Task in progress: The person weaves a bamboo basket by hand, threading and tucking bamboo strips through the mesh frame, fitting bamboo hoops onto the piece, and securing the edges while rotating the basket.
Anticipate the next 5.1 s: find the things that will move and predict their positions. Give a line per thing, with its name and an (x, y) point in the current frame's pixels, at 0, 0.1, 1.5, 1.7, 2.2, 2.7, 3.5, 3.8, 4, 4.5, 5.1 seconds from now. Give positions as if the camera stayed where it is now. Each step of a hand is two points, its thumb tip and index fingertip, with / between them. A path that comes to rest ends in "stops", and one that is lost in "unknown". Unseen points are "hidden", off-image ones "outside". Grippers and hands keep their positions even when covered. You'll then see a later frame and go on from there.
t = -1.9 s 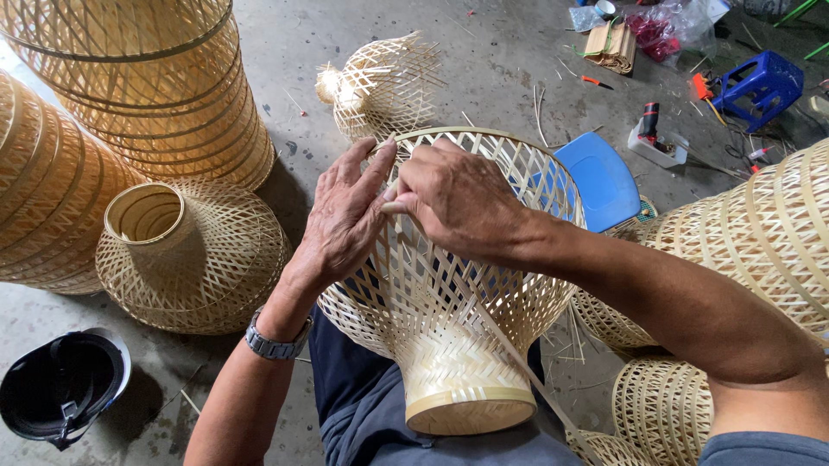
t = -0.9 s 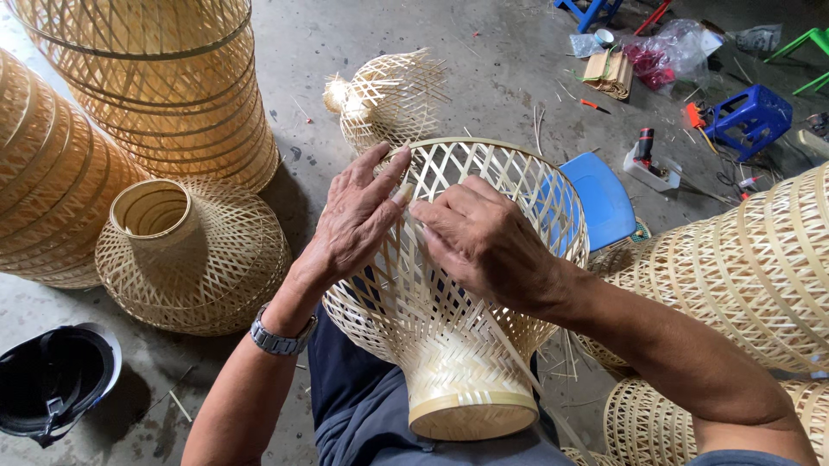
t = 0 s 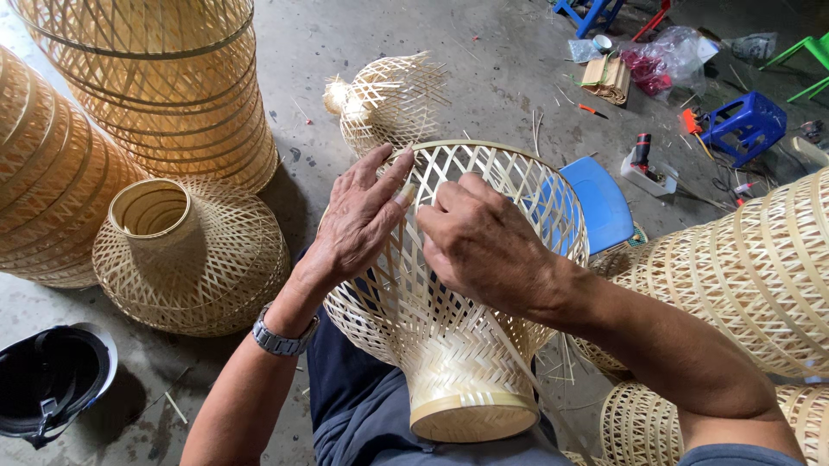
long thin bamboo strip: (505, 342) (504, 342) (495, 333) (495, 333) (497, 333) (497, 333) (493, 332) (492, 331) (492, 333) (492, 334) (496, 354)
left hand: (402, 200)/(404, 152) (402, 201)/(405, 153) (413, 235)/(387, 199) (411, 242)/(392, 207) (397, 203)/(400, 162) (400, 207)/(402, 167) (391, 205)/(403, 168) (391, 203)/(402, 164) (390, 203)/(398, 159) (423, 218)/(409, 155) (422, 211)/(413, 159)
right hand: (430, 239)/(439, 235) (433, 240)/(443, 237) (437, 212)/(423, 200) (440, 208)/(423, 197) (442, 214)/(423, 197) (449, 237)/(440, 214) (450, 225)/(419, 200) (442, 265)/(426, 225) (440, 276)/(429, 231) (446, 274)/(435, 236) (468, 338)/(501, 329)

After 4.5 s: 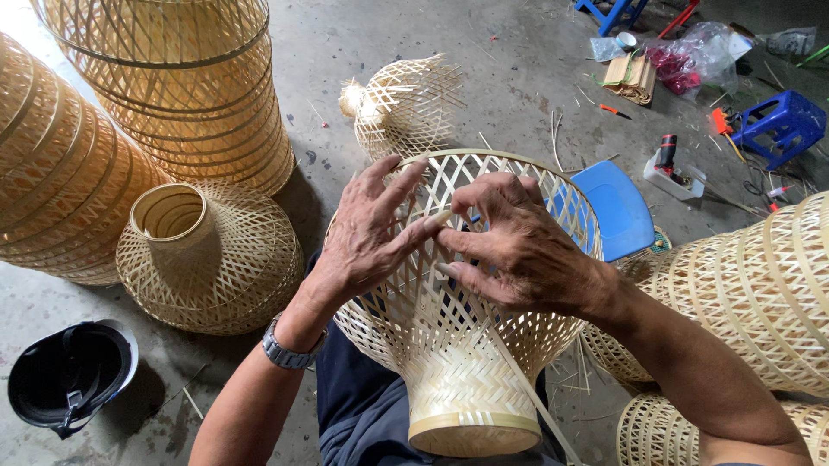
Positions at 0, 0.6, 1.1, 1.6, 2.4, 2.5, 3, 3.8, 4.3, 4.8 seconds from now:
long thin bamboo strip: (501, 344) (506, 364) (514, 367) (516, 368) (518, 378) (518, 378) (520, 379) (519, 375) (519, 379) (520, 383)
left hand: (433, 225)/(419, 162) (432, 218)/(423, 165) (429, 217)/(421, 163) (443, 228)/(426, 167) (453, 259)/(423, 171) (445, 239)/(423, 168) (431, 221)/(420, 169) (443, 237)/(420, 166) (440, 231)/(406, 165) (438, 233)/(403, 170)
right hand: (455, 282)/(444, 244) (477, 348)/(511, 339) (498, 342)/(514, 339) (505, 356)/(516, 354) (496, 346)/(502, 363) (496, 345)/(502, 361) (494, 343)/(502, 358) (496, 344)/(504, 361) (499, 351)/(502, 360) (495, 349)/(508, 364)

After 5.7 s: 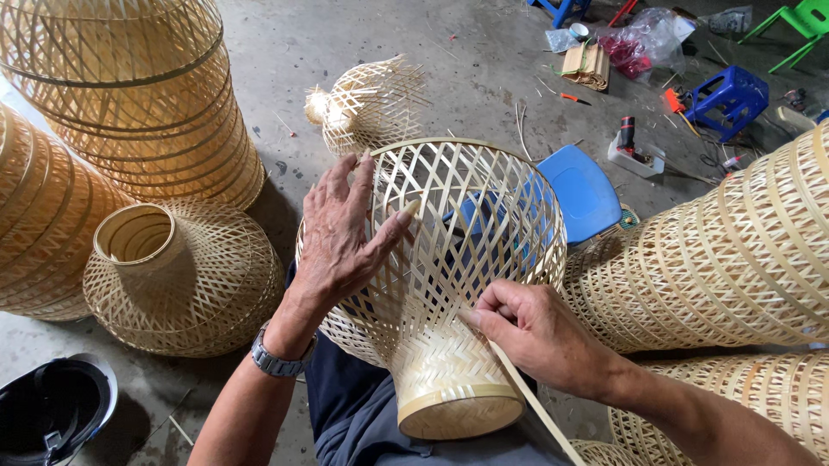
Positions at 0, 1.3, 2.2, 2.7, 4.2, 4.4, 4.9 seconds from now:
flared open-weave bamboo basket: (440, 287) (431, 255) (420, 273) (418, 278) (438, 284) (432, 286) (432, 292)
long thin bamboo strip: (496, 348) (493, 317) (462, 316) (464, 312) (485, 322) (481, 324) (481, 328)
left hand: (406, 218)/(364, 156) (396, 111)/(400, 118) (427, 168)/(423, 163) (429, 187)/(426, 176) (424, 193)/(434, 205) (424, 196)/(441, 198) (421, 213)/(443, 199)
right hand: (466, 317)/(485, 333) (442, 179)/(445, 160) (438, 235)/(458, 228) (430, 185)/(448, 184) (443, 228)/(445, 200) (449, 237)/(446, 208) (453, 240)/(448, 213)

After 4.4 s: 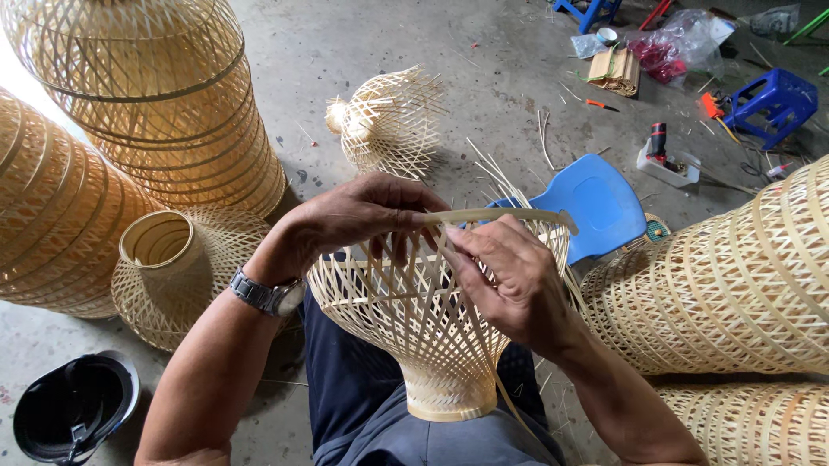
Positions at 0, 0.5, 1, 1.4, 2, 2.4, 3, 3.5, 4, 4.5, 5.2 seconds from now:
left hand: (430, 219)/(449, 220) (427, 236)/(451, 220) stops
right hand: (455, 261)/(452, 233) (459, 264)/(454, 237) (466, 258)/(472, 226) (463, 263)/(470, 219) (465, 277)/(462, 257) (464, 263)/(466, 243) (460, 260)/(456, 248) (462, 271)/(470, 266) (458, 276)/(468, 268) (460, 280)/(463, 270) (463, 280)/(462, 271)

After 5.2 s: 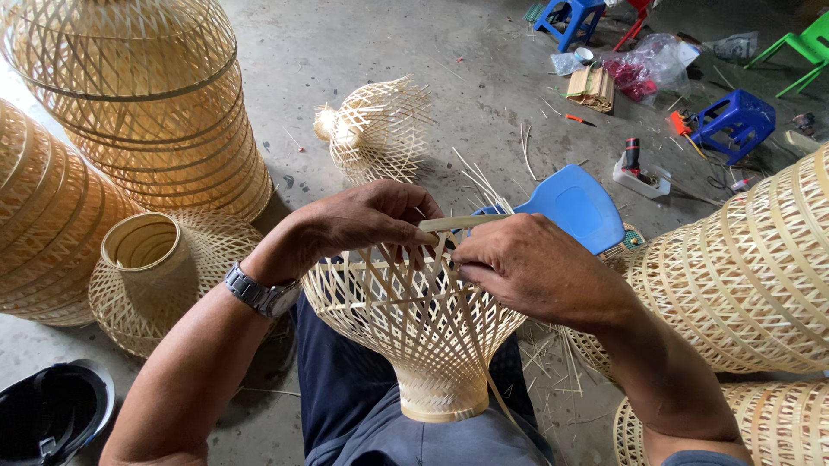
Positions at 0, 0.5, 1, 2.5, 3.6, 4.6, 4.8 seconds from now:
left hand: (427, 238)/(441, 234) (427, 240)/(437, 234) (427, 242)/(433, 238) (415, 245)/(433, 204) (413, 243)/(437, 218) (410, 239)/(432, 221) (411, 238)/(429, 222)
right hand: (460, 276)/(459, 268) (454, 277)/(451, 265) (455, 279)/(447, 267) (451, 284)/(450, 270) (440, 287)/(442, 269) (435, 254)/(443, 222) (430, 254)/(438, 232)

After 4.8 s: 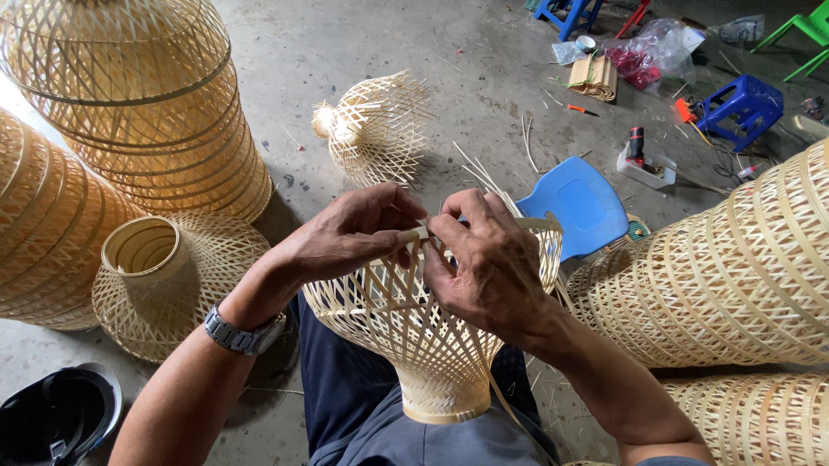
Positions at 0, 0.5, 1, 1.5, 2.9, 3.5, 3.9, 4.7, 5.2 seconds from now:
left hand: (408, 238)/(426, 220) (416, 238)/(430, 229) (430, 242)/(429, 232) (427, 242)/(430, 232) (413, 252)/(427, 230) (435, 241)/(434, 232) (430, 246)/(428, 240) (419, 233)/(429, 237) (421, 237)/(433, 234)
right hand: (428, 253)/(435, 231) (432, 254)/(438, 231) (449, 302)/(453, 273) (443, 298)/(451, 273) (446, 289)/(456, 278) (448, 290)/(455, 276) (449, 295)/(455, 279) stops

